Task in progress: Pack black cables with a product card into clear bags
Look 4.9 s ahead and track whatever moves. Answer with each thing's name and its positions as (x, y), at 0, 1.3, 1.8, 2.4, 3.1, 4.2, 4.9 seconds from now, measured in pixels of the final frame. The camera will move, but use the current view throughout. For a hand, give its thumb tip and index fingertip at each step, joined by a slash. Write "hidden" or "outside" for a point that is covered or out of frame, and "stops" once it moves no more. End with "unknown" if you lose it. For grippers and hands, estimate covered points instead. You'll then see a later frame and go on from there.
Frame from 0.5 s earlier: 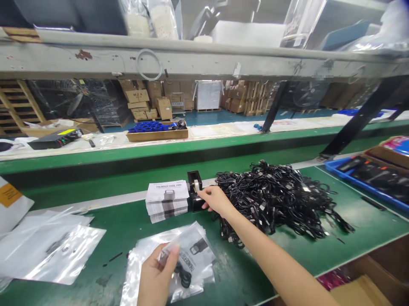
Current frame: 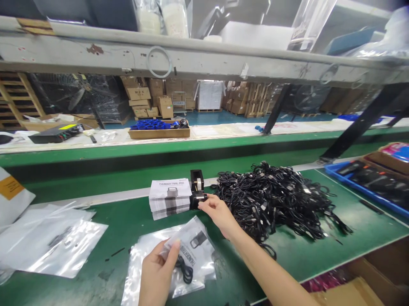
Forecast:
white product card: (171, 189) (171, 189) (168, 189) (176, 242) (232, 250) (220, 278) (169, 255)
clear plastic bag: hidden (174, 259) (174, 259) (174, 259) (173, 251) stops
right hand: (200, 202)/(203, 211) (191, 219)/(190, 212) (181, 199)/(178, 188) (195, 248)/(190, 235) (245, 247)/(238, 247) (230, 272)/(225, 284) (199, 253)/(195, 256)

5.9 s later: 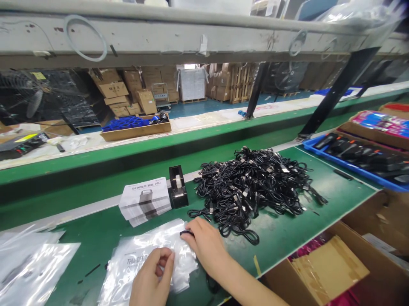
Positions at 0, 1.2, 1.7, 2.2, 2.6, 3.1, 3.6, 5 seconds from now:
white product card: (144, 263) (145, 270) (129, 279) outside (146, 282) (158, 272) (166, 272) (156, 265)
clear plastic bag: (147, 262) (146, 267) (112, 295) outside (138, 290) (154, 273) (161, 272) (151, 270)
coiled black cable: (197, 248) (177, 257) (135, 278) outside (153, 286) (161, 283) (168, 281) (159, 278)
left hand: (174, 254)/(173, 259) (176, 258)/(175, 260) (111, 259)/(111, 257) (124, 288)/(140, 257) (134, 260)/(146, 250) (140, 252)/(142, 248) (143, 246)/(150, 237) (147, 255)/(144, 271)
right hand: (186, 240)/(186, 230) (181, 257)/(179, 252) (129, 265)/(115, 246) outside/(79, 275) (165, 256)/(163, 246) (168, 240)/(165, 240) (184, 240)/(162, 249) (175, 204)/(177, 212)

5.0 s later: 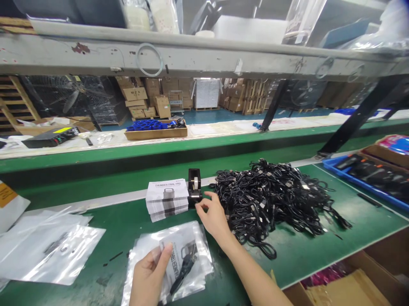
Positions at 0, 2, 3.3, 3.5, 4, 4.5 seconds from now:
white product card: (167, 190) (157, 249) (229, 246) (226, 252) (226, 248) (222, 273)
clear plastic bag: hidden (188, 269) (173, 249) (174, 250) (175, 250) (175, 256)
left hand: (174, 246)/(170, 262) (128, 254)/(155, 249) (196, 253)/(196, 267) (195, 254)/(194, 260) (196, 248)/(195, 262) (197, 253)/(197, 254)
right hand: (198, 204)/(199, 212) (182, 232)/(175, 238) (247, 241)/(247, 250) (244, 247)/(245, 256) (246, 247)/(246, 256) (241, 264)/(245, 279)

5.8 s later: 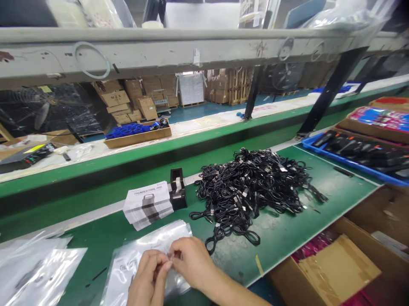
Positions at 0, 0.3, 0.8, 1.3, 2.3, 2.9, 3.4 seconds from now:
white product card: (146, 270) (145, 259) (150, 255) (151, 264) outside (178, 264) (180, 259)
clear plastic bag: (146, 263) (151, 259) (152, 256) (153, 260) (158, 302) (174, 268) (176, 264)
coiled black cable: (201, 215) (199, 221) (192, 254) (176, 252) outside (171, 285) (177, 276)
left hand: (169, 260)/(171, 267) (175, 257)/(176, 266) (171, 253)/(172, 260) (175, 258)/(177, 267) (158, 276)/(162, 272) (157, 254)/(162, 250) (170, 248)/(171, 249)
right hand: (171, 255)/(169, 257) (206, 216)/(204, 219) (196, 254)/(198, 257) (178, 246)/(178, 252) (170, 277)/(170, 277) (185, 231)/(176, 235) (191, 214)/(180, 208)

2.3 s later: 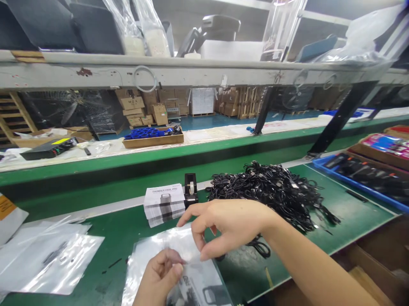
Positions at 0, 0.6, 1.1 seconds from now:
white product card: (199, 287) (196, 259) (196, 256)
clear plastic bag: (195, 276) (195, 261) (194, 260)
coiled black cable: (190, 297) (192, 275) (195, 269)
left hand: (183, 263)/(183, 263) (178, 246)/(180, 245) (188, 244)/(187, 246)
right hand: (205, 258)/(203, 259) (203, 230)/(194, 232) (208, 215)/(198, 208)

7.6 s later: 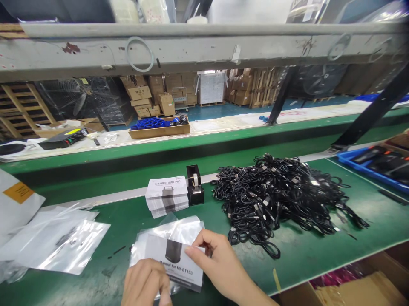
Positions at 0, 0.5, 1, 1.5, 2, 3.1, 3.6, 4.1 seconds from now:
white product card: (174, 260) (172, 266) (206, 244) (221, 235) (216, 219) (229, 245) (224, 245) (215, 270)
clear plastic bag: (167, 238) (167, 238) (167, 238) (175, 251) (180, 251) (175, 247) (171, 245) (174, 244)
right hand: (188, 247)/(194, 257) (193, 278)/(196, 279) (219, 246)/(212, 240) (232, 234)/(225, 227) (232, 220)/(223, 213) (239, 240)/(236, 240) (235, 242)/(231, 242) (226, 260)/(223, 264)

